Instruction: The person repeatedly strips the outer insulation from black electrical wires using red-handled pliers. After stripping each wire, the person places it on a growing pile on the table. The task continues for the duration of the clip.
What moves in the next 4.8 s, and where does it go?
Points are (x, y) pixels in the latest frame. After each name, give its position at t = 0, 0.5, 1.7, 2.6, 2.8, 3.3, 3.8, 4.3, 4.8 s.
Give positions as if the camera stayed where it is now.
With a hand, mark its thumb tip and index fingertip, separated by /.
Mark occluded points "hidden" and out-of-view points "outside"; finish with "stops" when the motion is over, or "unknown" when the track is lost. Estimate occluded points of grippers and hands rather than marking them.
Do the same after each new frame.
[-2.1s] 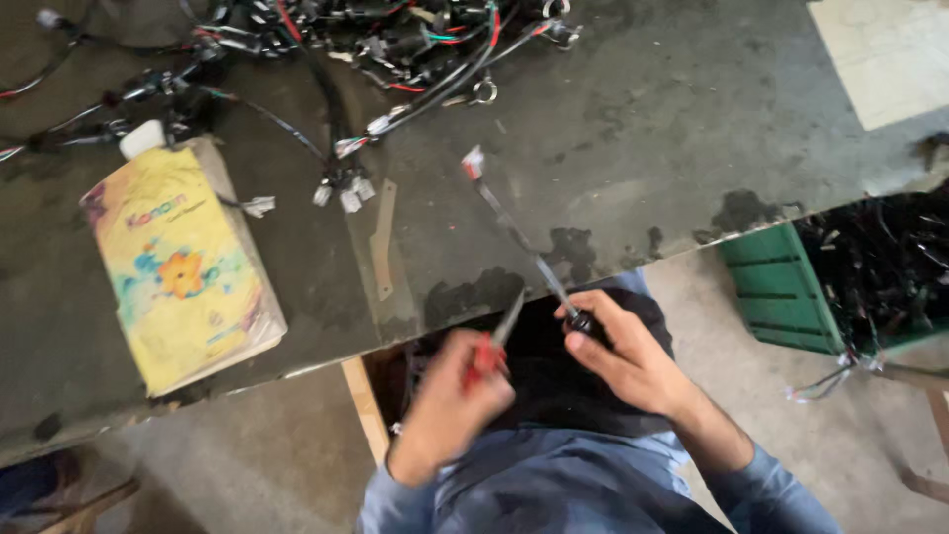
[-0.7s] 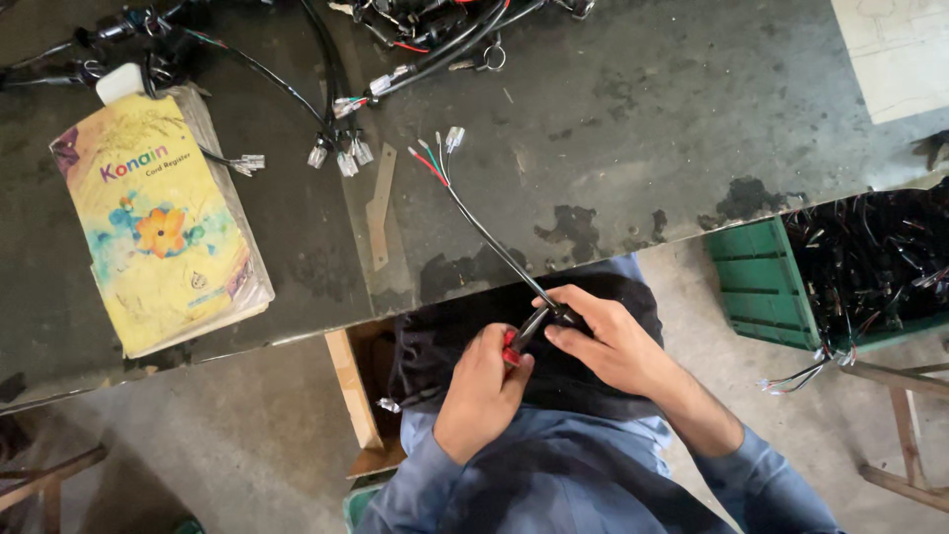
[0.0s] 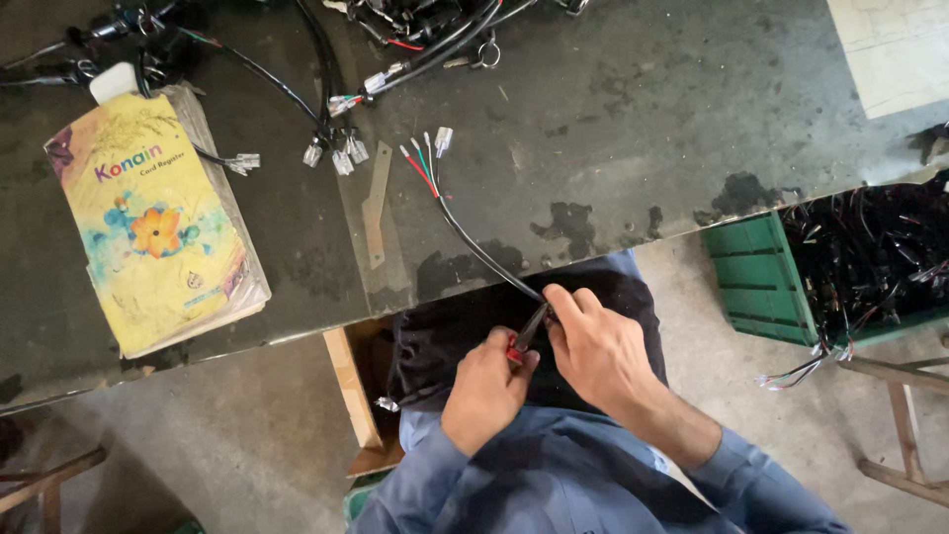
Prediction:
red-handled pliers: (519, 346) (525, 354) (494, 184) stops
black ignition switch with cable: (489, 261) (483, 328) hidden hidden hidden hidden hidden hidden hidden
black ignition switch with cable: (430, 56) (430, 56) (439, 44) (478, 300) (560, 322) (568, 323) (438, 305) (543, 318) (435, 298)
left hand: (532, 359)/(514, 350) (542, 355)/(534, 324) (482, 66)/(468, 38) (464, 314)/(499, 322) (529, 352)/(539, 355) (542, 343)/(547, 365) (437, 323)/(469, 343) (526, 333)/(536, 351) (423, 316)/(460, 336)
right hand: (555, 328)/(554, 298) (566, 389)/(566, 363) (565, 301)/(589, 259) (501, 396)/(513, 366) (657, 278)/(587, 251) (658, 255)/(621, 262) (506, 378)/(517, 357) (596, 327)/(569, 327) (511, 368)/(499, 337)

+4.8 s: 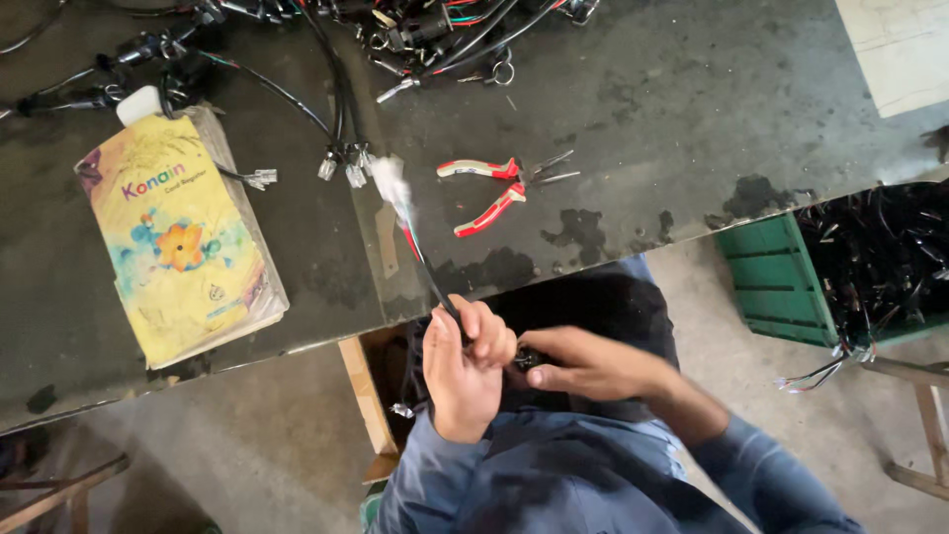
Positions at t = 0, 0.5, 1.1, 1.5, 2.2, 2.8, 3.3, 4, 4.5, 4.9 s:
red-handled pliers: (507, 187) (507, 187) (507, 187) (507, 187) (507, 187) (507, 187) (493, 241) (524, 337) (527, 342) (532, 341)
black ignition switch with cable: (443, 301) (437, 276) (541, 240) (503, 239) (503, 233) (462, 306) (558, 214) (505, 257) (501, 248) (497, 250)
left hand: (432, 319)/(469, 338) (421, 297)/(460, 318) (512, 329)/(507, 309) (517, 326)/(503, 316) (527, 344)/(516, 304) (538, 345)/(544, 337) (501, 258)/(480, 244) (539, 357)/(530, 340) (526, 359)/(515, 339) (539, 350)/(520, 338)
right hand: (521, 370)/(508, 338) (519, 364)/(520, 338) (523, 353)/(519, 317) (521, 352)/(521, 318) (536, 346)/(539, 324) (548, 354)/(547, 350) (574, 298)/(578, 271) (557, 332)/(553, 288) (556, 327)/(547, 298) (554, 326)/(548, 298)

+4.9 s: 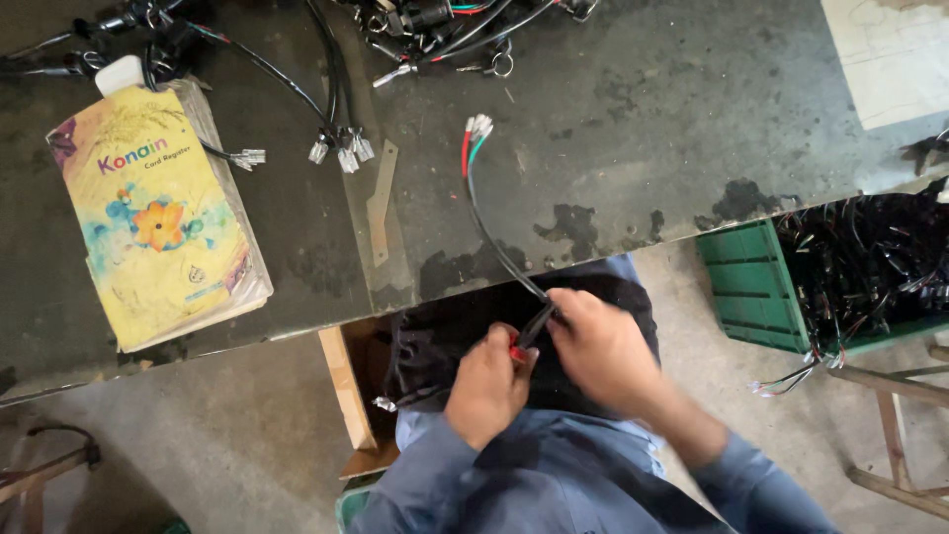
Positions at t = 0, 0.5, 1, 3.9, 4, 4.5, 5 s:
red-handled pliers: (523, 341) (526, 338) (525, 356) (469, 207) (475, 217) (475, 161) (510, 169)
bundle of black wired ignition switches: (430, 15) (430, 15) (430, 15) hidden (497, 5) (511, 38) (495, 44)
black ignition switch with cable: hidden hidden hidden hidden hidden (302, 164) (310, 184)
left hand: (532, 350)/(513, 337) (547, 344)/(531, 333) (540, 358)/(523, 346) (483, 243)/(460, 209) (482, 251)/(462, 217) (478, 197)/(464, 164) (328, 189)/(284, 166)
right hand: (548, 326)/(544, 298) (542, 330)/(553, 307) (547, 340)/(557, 324) unknown

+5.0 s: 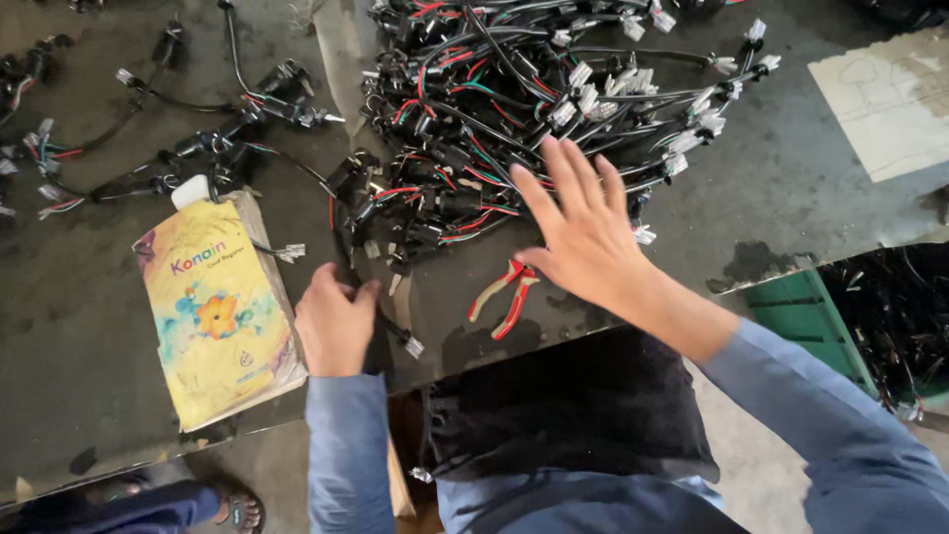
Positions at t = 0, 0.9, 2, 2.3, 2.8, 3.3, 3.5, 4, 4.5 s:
black ignition switch with cable: (351, 274) (511, 386) (586, 389) (461, 372) (482, 323) (465, 319) (454, 318) (474, 367) (495, 376)
left hand: (367, 277)/(329, 261) (472, 388)/(480, 362) (563, 400)/(568, 397) (456, 395)/(486, 393) (532, 386)/(520, 361) (535, 400)/(511, 362) (534, 399)/(509, 365) (551, 394)/(556, 373) (577, 408)/(571, 379)
right hand: (526, 248)/(530, 159) (542, 361)/(552, 305) (616, 341)/(599, 343) (540, 422)/(536, 399) (550, 405)/(540, 380) (544, 422)/(535, 398) (539, 424)/(533, 382) (549, 399)/(558, 376) (582, 420)/(570, 405)

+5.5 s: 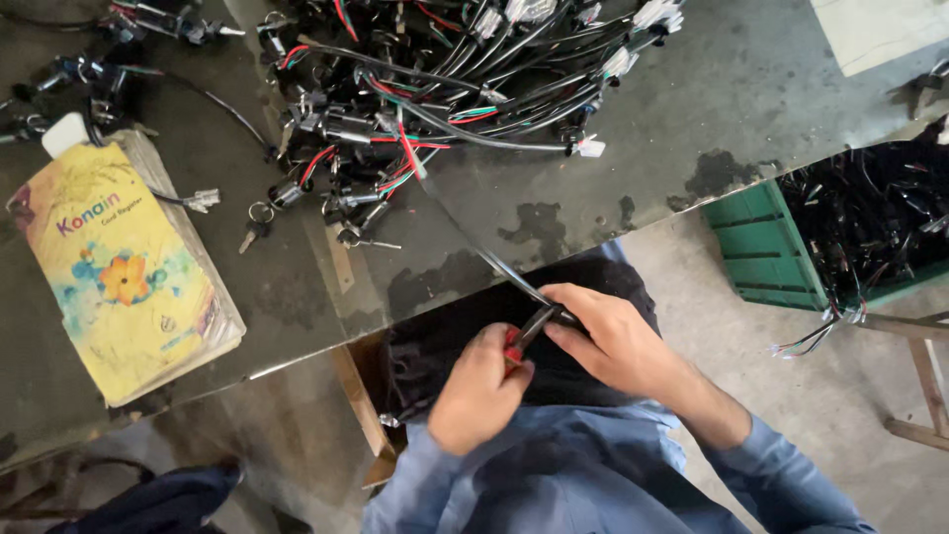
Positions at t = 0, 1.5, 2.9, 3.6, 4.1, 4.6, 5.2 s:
red-handled pliers: (517, 344) (497, 321) (474, 179) stops
black ignition switch with cable: (486, 255) (691, 192) hidden hidden hidden hidden hidden
black ignition switch with cable: hidden hidden (442, 312) (424, 310) (441, 254) (442, 292) (429, 271)
left hand: (530, 359)/(518, 338) (504, 322)/(491, 304) (461, 335)/(486, 342) (425, 342)/(461, 342) (493, 321)/(479, 290) (508, 335)/(492, 297) (531, 350)/(533, 343)
right hand: (552, 329)/(543, 290) (685, 237)/(696, 225) (515, 392)/(505, 345) (515, 360)/(512, 332) (515, 344)/(511, 319) (522, 336)/(522, 310) (529, 351)/(538, 353)

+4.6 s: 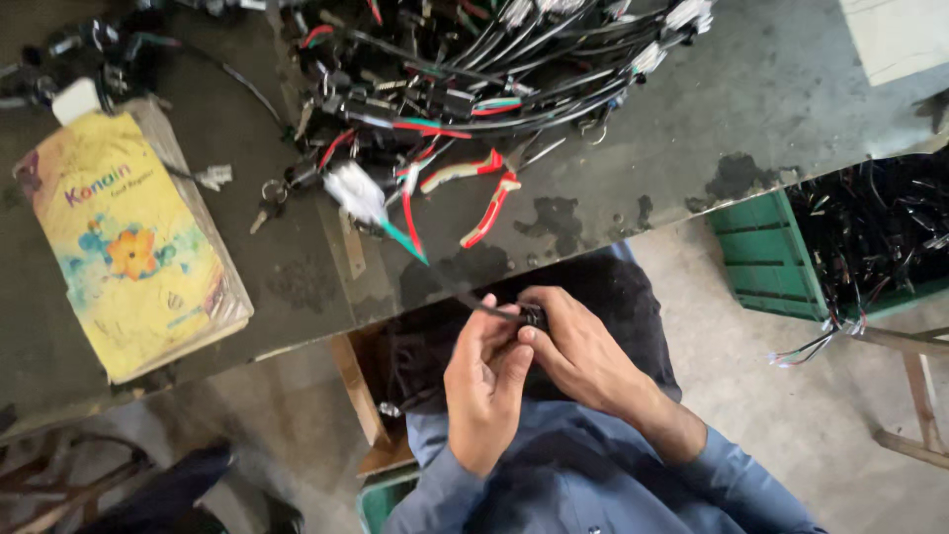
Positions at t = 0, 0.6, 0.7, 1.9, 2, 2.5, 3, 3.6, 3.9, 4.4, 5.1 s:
red-handled pliers: (497, 177) (497, 177) (497, 177) (521, 339) (524, 347) (525, 350) (534, 345) (496, 278) (506, 174) stops
black ignition switch with cable: (452, 286) (440, 264) (469, 253) (487, 246) (487, 245) (486, 237) (441, 314) (847, 77) hidden hidden hidden
black ignition switch with cable: hidden hidden hidden hidden hidden hidden hidden hidden (413, 63) (526, 290) (470, 293)
left hand: (518, 332)/(504, 293) (541, 348)/(543, 341) (561, 337)/(535, 286) (538, 355)/(529, 336) (528, 364)/(518, 341) (536, 357)/(522, 341) (549, 347)/(539, 324) (506, 292)/(492, 265) (399, 53)/(414, 15) (459, 291)/(461, 266) (471, 323)/(501, 336)
right hand: (530, 334)/(530, 308) (538, 349)/(545, 352) (567, 354)/(543, 328) (556, 337)/(553, 309) (553, 333)/(547, 294) (556, 326)/(558, 294) (581, 401)/(572, 364) (776, 149)/(914, 91) (638, 257)/(678, 214) (581, 304)/(574, 265) (519, 394)/(515, 342)

